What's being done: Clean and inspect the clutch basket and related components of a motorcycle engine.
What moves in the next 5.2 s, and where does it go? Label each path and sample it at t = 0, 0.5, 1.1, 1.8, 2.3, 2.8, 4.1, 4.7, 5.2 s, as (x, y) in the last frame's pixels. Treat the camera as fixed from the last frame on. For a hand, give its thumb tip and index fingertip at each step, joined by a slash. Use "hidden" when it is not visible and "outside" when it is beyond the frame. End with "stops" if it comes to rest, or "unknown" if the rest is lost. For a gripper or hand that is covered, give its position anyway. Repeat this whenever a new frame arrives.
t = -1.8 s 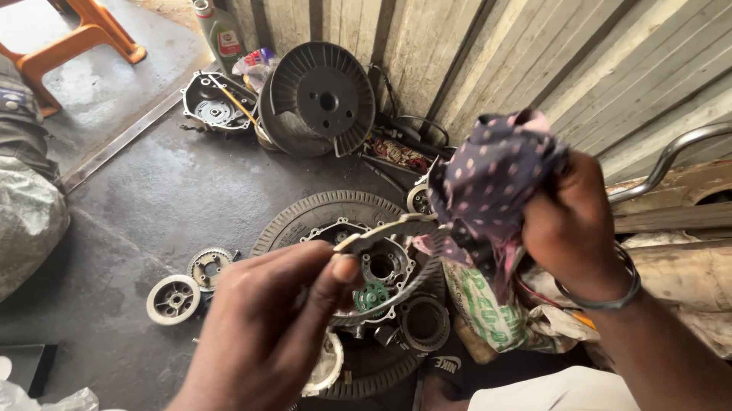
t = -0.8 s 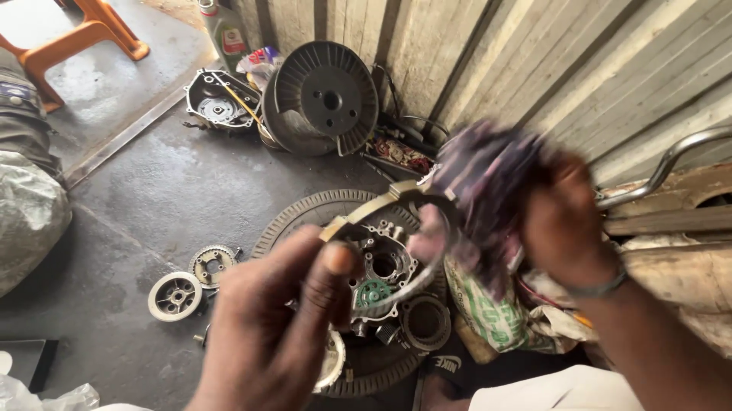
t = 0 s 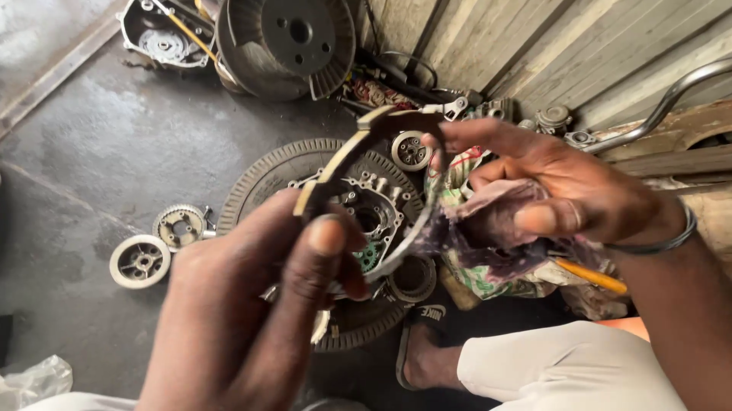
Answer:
tabbed clutch friction plate ring: (372, 200) (452, 264) (421, 288) hidden hidden hidden (423, 273) stops
pink and navy polka-dot rag: (498, 232) (526, 260) (480, 296) (347, 208) (335, 263) (299, 309) hidden hidden (373, 90)
splined metal clutch hub: (140, 261) (140, 261) (140, 261) (140, 261) (140, 261) (140, 261) (140, 261) (143, 240) hidden
left hand: (332, 225)/(354, 245) (376, 307)/(359, 231) (358, 281)/(345, 256) (376, 234)/(341, 160) (361, 274)/(406, 291) (320, 234)/(319, 175) (160, 285)/(142, 274) (146, 259)/(140, 257) (2, 159)/(61, 176)
right hand: (526, 228)/(447, 134) (483, 252)/(483, 253) (438, 280)/(443, 262) (420, 241)/(369, 158) (320, 254)/(342, 211) (310, 264)/(278, 205) unknown

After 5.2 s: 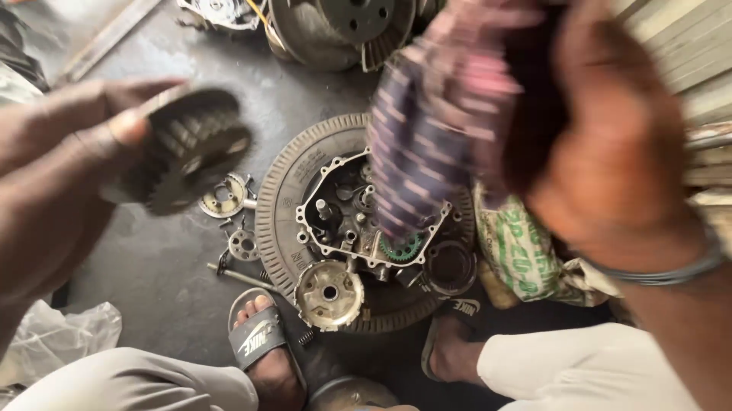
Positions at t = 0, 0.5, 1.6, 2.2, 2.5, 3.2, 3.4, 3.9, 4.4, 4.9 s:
pink and navy polka-dot rag: (452, 114) (510, 120) (454, 201) (407, 186) (413, 186) (453, 229) (412, 199) (446, 208) (473, 209) (412, 215)
splined metal clutch hub: (183, 148) (490, 221) (389, 197) hidden hidden (398, 196) (373, 188) (312, 169) (415, 230) (351, 215)
left hand: (145, 131)/(178, 149) (432, 171)/(426, 170) (429, 187)/(398, 168) (375, 178)/(356, 151) (447, 232)/(396, 113) (436, 189)/(395, 117) (371, 142)/(373, 101) (232, 65)/(340, 68) (353, 134)/(416, 109) (280, 116)/(388, 147)
right hand: (597, 10)/outside (528, 114)/(465, 86) (459, 213)/(424, 157) (419, 323)/(407, 272) (445, 298)/(430, 239) (467, 251)/(432, 201) (416, 296)/(388, 251) (454, 256)/(430, 244) (453, 224)/(431, 162) (399, 294)/(378, 234)

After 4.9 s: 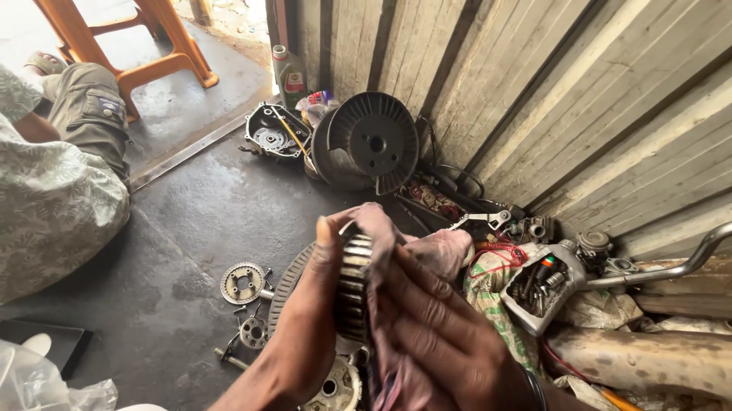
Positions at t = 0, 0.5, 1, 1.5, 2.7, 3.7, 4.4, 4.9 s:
pink and navy polka-dot rag: (400, 291) (417, 298) (384, 348) (425, 332) (409, 352) (397, 339) (398, 346) (385, 337)
splined metal clutch hub: (357, 283) (371, 292) (342, 239) (380, 257) (355, 256) (354, 264) (350, 264) (374, 277)
left hand: (316, 222)/(387, 241) (335, 224)/(408, 230) (290, 208)/(337, 174) (330, 220)/(387, 202) (311, 216)/(350, 183) (308, 217)/(354, 200) (298, 206)/(359, 200) (325, 220)/(391, 215)
right hand: (391, 352)/(376, 303) (411, 336)/(408, 269) (384, 364)/(381, 314) (409, 341)/(405, 280) (406, 373)/(410, 330) (413, 366)/(399, 345) (424, 382)/(417, 353) outside/(387, 371)

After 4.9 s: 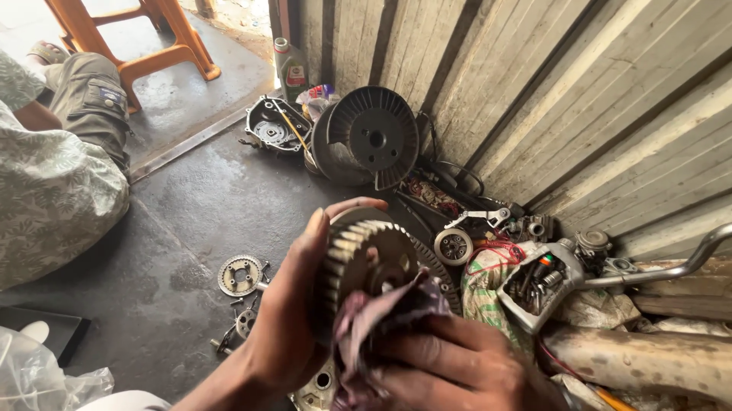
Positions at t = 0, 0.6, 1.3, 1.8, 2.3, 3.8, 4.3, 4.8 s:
pink and navy polka-dot rag: (377, 331) (396, 335) (505, 312) (453, 297) (469, 271) (377, 336) (410, 374) (399, 352)
splined metal clutch hub: (366, 272) (344, 267) (413, 307) (399, 307) (422, 335) (347, 263) (365, 297) (361, 280)
left hand: (316, 213)/(384, 209) (277, 201)/(362, 190) (425, 374)/(398, 207) (424, 353)/(387, 207) (457, 373)/(504, 304) (353, 254)/(353, 211) (395, 345)/(371, 227) (371, 292)/(372, 230)
right hand: (406, 406)/(379, 366) (424, 381)/(415, 373) (500, 327)/(494, 320) (438, 332)/(456, 293) (466, 309)/(449, 255) (386, 362)/(379, 315) (417, 383)/(403, 343) (395, 368)/(380, 323)

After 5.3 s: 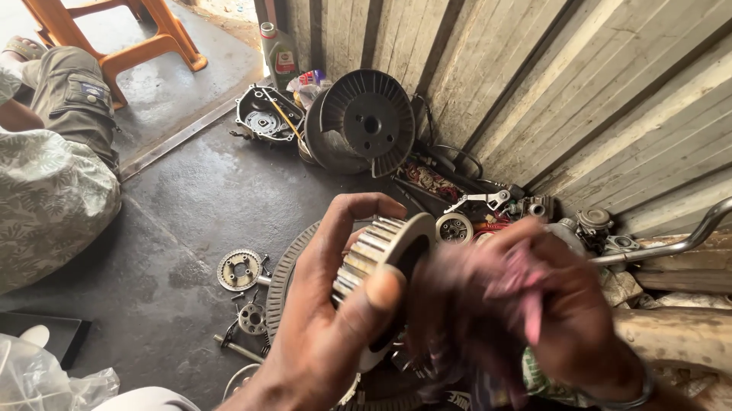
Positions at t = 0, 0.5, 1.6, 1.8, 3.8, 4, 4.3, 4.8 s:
pink and navy polka-dot rag: (486, 308) (411, 316) (396, 376) hidden hidden hidden (410, 300) (409, 311)
splined metal clutch hub: (385, 285) (382, 286) (366, 266) (381, 297) (416, 297) (423, 305) (366, 271) (350, 309)
left hand: (392, 290)/(398, 221) (356, 248)/(403, 225) (398, 255)/(374, 204) (419, 308)/(383, 225) (410, 387)/(389, 289) (422, 384)/(411, 248) (337, 280)/(345, 181) (337, 324)/(378, 247)
right hand: (489, 305)/(485, 268) (415, 341)/(406, 302) (391, 358)/(379, 298) (409, 378)/(388, 309) unknown

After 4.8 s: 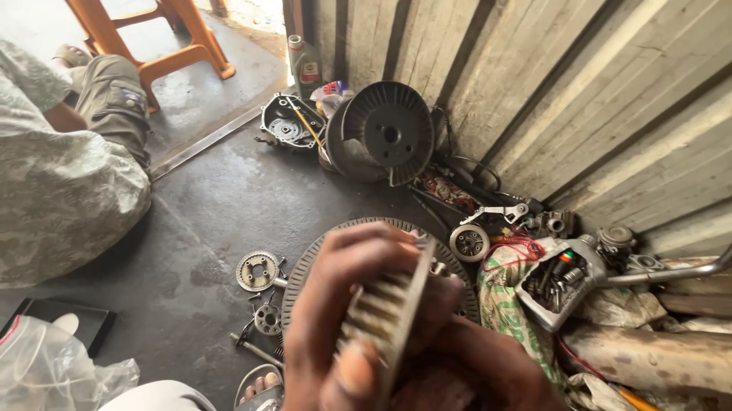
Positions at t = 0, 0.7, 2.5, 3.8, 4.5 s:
pink and navy polka-dot rag: (432, 320) (430, 362) hidden (441, 293) (452, 249)
splined metal clutch hub: (387, 314) (392, 313) (414, 309) (367, 296) (371, 286)
left hand: (382, 328)/(410, 254) (349, 332)/(387, 253) (412, 287)/(436, 257) (337, 235)/(390, 225) (343, 227)/(392, 224)
right hand: (426, 381)/(407, 318) (430, 388)/(416, 283) unknown

